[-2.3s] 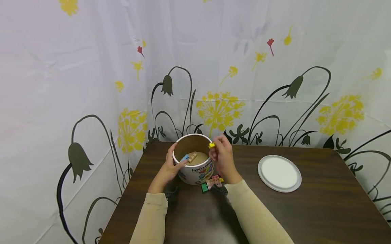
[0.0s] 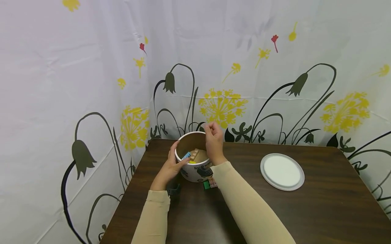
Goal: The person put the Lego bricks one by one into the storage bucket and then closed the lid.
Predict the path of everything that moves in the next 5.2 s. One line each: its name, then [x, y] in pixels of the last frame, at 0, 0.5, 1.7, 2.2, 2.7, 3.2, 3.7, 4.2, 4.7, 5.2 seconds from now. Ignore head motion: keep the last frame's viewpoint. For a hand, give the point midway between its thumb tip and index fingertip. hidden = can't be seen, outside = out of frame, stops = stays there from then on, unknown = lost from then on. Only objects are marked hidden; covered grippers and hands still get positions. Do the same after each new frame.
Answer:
small yellow Lego brick: [225, 177] [225, 177] [225, 177] [225, 177] [225, 177] [226, 177] [229, 172] [229, 165] [213, 135] [197, 137]

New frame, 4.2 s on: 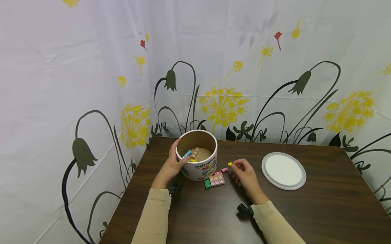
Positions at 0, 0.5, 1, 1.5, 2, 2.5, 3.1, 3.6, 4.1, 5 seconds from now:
small yellow Lego brick: [230, 164] [214, 134] [198, 136] [199, 146] hidden hidden hidden hidden hidden hidden
right hand: [223, 163] [208, 132] [193, 132] [192, 132] [190, 134] [189, 142] [205, 153] [233, 162] [221, 167] [217, 173]

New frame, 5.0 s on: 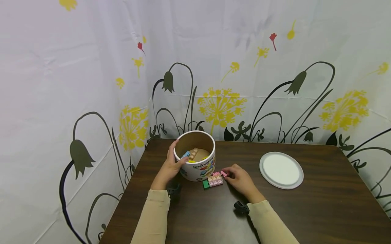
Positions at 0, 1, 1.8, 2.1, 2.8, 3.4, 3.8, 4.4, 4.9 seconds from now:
small pink Lego brick: [224, 174] [229, 173] [222, 151] [209, 133] [196, 140] [196, 143] [198, 157] stops
right hand: [215, 173] [221, 169] [216, 145] [204, 130] [189, 134] [191, 134] [190, 134] [190, 141] [194, 145]

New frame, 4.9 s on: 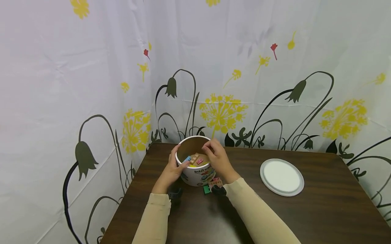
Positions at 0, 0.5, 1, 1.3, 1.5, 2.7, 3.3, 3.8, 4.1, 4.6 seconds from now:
long light pink Lego brick: [217, 185] [217, 185] [217, 185] [217, 185] [217, 185] [217, 187] [221, 180] [227, 180] [229, 173] [214, 135]
right hand: [196, 148] [209, 163] [222, 179] [217, 183] [215, 184] [214, 187] [216, 181] [216, 178] [221, 172] [205, 137]

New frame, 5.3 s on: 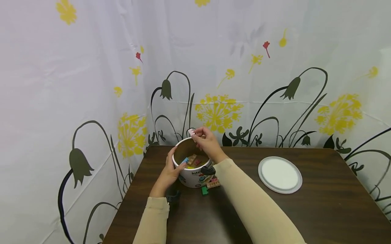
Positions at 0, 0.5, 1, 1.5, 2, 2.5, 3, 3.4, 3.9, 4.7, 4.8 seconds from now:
long light pink Lego brick: [192, 134] [192, 137] [191, 151] [192, 162] stops
right hand: [185, 134] [184, 137] [189, 137] [189, 138] [187, 141] [198, 149] [207, 155] [223, 171] [214, 178] [210, 183] [210, 183]

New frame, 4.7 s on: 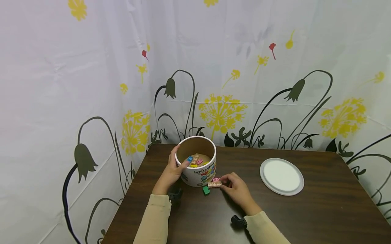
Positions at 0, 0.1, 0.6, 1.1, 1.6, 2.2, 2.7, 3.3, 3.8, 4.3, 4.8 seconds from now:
long beige Lego brick: [214, 184] [214, 184] [214, 185] [221, 181] [224, 177] [222, 167] [207, 136] [196, 142] [197, 144] [196, 159] [196, 159]
right hand: [212, 182] [212, 183] [211, 184] [215, 177] [219, 174] [216, 163] [204, 133] [191, 136] [192, 137] [190, 132] [188, 136]

